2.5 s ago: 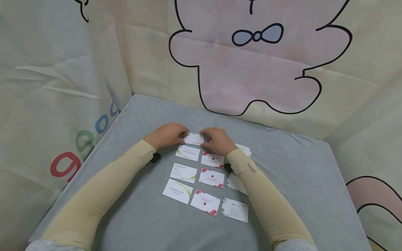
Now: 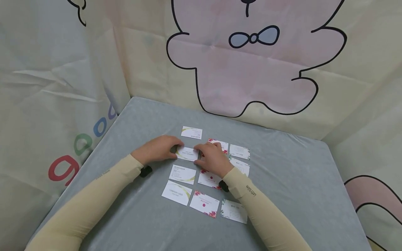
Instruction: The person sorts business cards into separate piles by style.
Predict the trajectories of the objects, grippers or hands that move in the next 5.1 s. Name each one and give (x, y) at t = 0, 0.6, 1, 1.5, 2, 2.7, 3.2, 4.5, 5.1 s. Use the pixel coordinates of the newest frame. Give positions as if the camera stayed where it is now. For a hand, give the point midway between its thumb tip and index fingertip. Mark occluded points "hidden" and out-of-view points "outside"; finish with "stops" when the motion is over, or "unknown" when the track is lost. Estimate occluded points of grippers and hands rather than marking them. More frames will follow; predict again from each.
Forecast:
white business card with yellow curves: (187, 153) (192, 134) (192, 131) (191, 132) (192, 132) (191, 132) (191, 132) hidden hidden
white business card with yellow curves: (182, 174) (182, 174) (182, 174) (182, 174) (182, 174) (182, 174) (182, 174) (192, 131) (193, 132)
left hand: (181, 152) (187, 133) (187, 129) (187, 130) (187, 130) (178, 174) (178, 174) (187, 130) (187, 130)
right hand: (196, 156) (201, 136) (201, 132) (200, 132) (200, 133) (193, 178) (193, 177) (201, 133) (201, 132)

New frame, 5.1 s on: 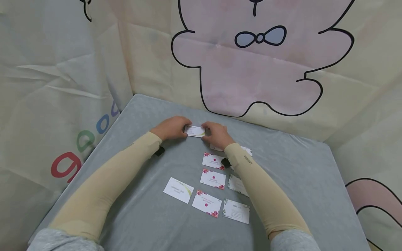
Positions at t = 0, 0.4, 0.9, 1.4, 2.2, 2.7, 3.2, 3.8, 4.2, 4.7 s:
white business card with yellow curves: (178, 190) (178, 190) (178, 190) (178, 190) (181, 191) (181, 191) (182, 184) (194, 135) stops
left hand: (191, 129) (191, 129) (190, 130) (180, 160) (174, 190) (174, 190) (177, 182) (189, 133) (190, 128) (192, 129)
right hand: (204, 132) (204, 131) (203, 132) (197, 162) (191, 195) (191, 195) (194, 187) (203, 137) (204, 131) (206, 133)

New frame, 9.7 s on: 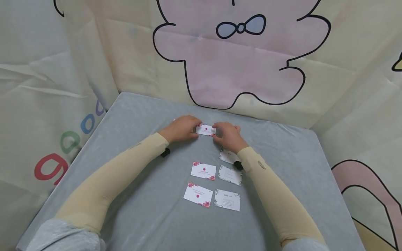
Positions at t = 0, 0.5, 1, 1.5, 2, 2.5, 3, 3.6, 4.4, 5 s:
business card with red flowers: (203, 171) (203, 171) (204, 170) (204, 166) (206, 132) stops
left hand: (202, 130) (200, 163) (197, 169) (198, 164) (201, 132) (202, 127) (201, 127) (201, 129) (193, 194) (194, 192)
right hand: (215, 133) (213, 167) (213, 173) (214, 168) (215, 135) (215, 130) (214, 130) (215, 131) (210, 198) (209, 195)

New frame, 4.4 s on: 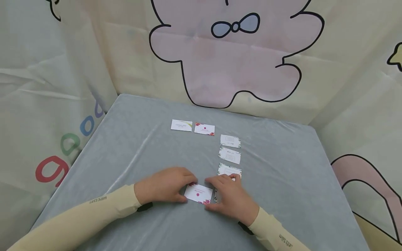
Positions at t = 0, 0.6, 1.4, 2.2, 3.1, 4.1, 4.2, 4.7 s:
business card with red flowers: (199, 193) (199, 190) (202, 143) (204, 128) (213, 131) stops
left hand: (193, 192) (193, 190) (198, 142) (202, 128) (228, 138) (226, 132) stops
right hand: (209, 195) (209, 193) (211, 143) (212, 129) (240, 139) (237, 134) stops

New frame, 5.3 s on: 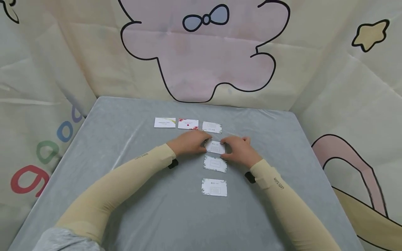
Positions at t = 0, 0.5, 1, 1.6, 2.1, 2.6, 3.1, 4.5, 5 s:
business card with green leaves: (215, 147) (215, 147) (215, 147) (213, 127) (213, 127) (213, 128) (211, 128) (211, 128) hidden
business card with green leaves: (215, 164) (215, 164) (215, 164) (215, 164) (215, 164) (215, 164) (215, 164) (213, 148) (212, 127)
left hand: (211, 145) (211, 146) (210, 145) (210, 125) (208, 124) (209, 126) (208, 154) (209, 145) (208, 125)
right hand: (224, 150) (223, 149) (223, 149) (221, 128) (220, 127) (221, 129) (224, 154) (222, 150) (221, 129)

